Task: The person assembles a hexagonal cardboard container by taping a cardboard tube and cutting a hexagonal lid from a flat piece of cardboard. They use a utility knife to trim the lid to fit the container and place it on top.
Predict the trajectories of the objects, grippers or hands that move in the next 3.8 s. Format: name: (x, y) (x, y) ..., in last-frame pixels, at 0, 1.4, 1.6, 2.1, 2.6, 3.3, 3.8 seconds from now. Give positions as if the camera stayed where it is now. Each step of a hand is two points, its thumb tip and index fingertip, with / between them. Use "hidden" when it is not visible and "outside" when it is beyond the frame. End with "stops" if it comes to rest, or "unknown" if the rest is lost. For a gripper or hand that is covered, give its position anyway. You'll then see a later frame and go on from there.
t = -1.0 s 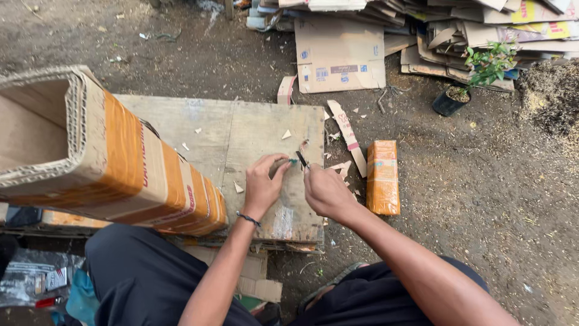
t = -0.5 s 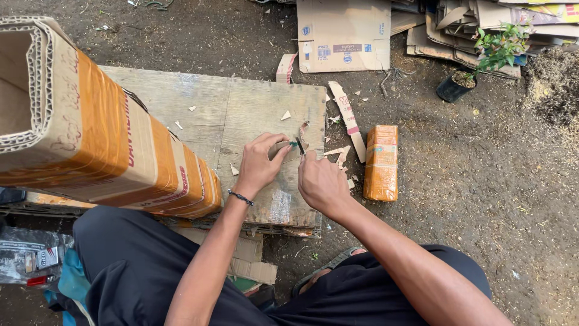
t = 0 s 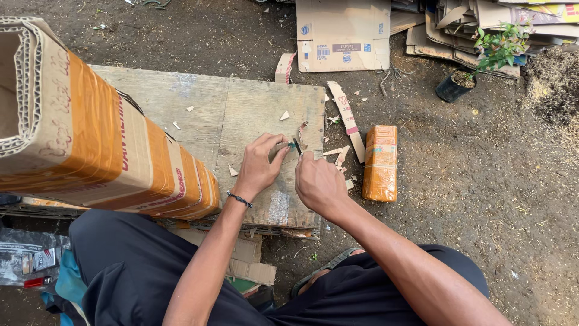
small cardboard lid with green mark: (281, 148) (281, 152) (281, 150) (287, 153) (296, 122) (325, 193) hidden
silver utility knife: (299, 149) (295, 154) (297, 154) hidden hidden hidden (234, 197)
left hand: (287, 149)/(285, 140) (287, 152)/(288, 142) (286, 149)/(287, 139) (294, 153)/(292, 145) (307, 121)/(306, 115) (305, 156)/(302, 160) (151, 285)/(157, 192)
right hand: (300, 162)/(310, 167) (297, 165)/(304, 164) (300, 170)/(307, 170) (294, 168)/(303, 167) (299, 182)/(303, 184) (280, 188)/(291, 167) (347, 151)/(325, 137)

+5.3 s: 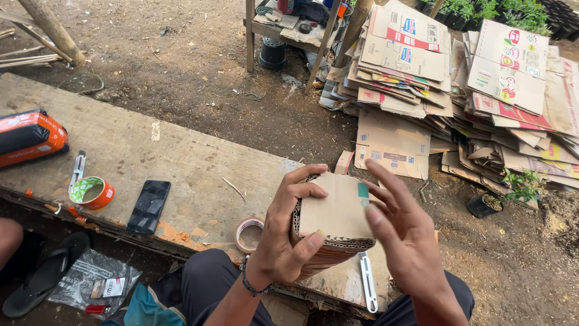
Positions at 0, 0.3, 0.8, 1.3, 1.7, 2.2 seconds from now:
left hand: (320, 233)/(320, 192) (328, 237)/(319, 193) (318, 230)/(319, 202) (312, 226)/(316, 204) (313, 223)/(316, 202) (314, 226)/(334, 199)
right hand: (371, 209)/(373, 170) (359, 219)/(354, 180) (364, 222)/(354, 182) (361, 234)/(348, 190) (362, 229)/(347, 191) (368, 228)/(352, 212)

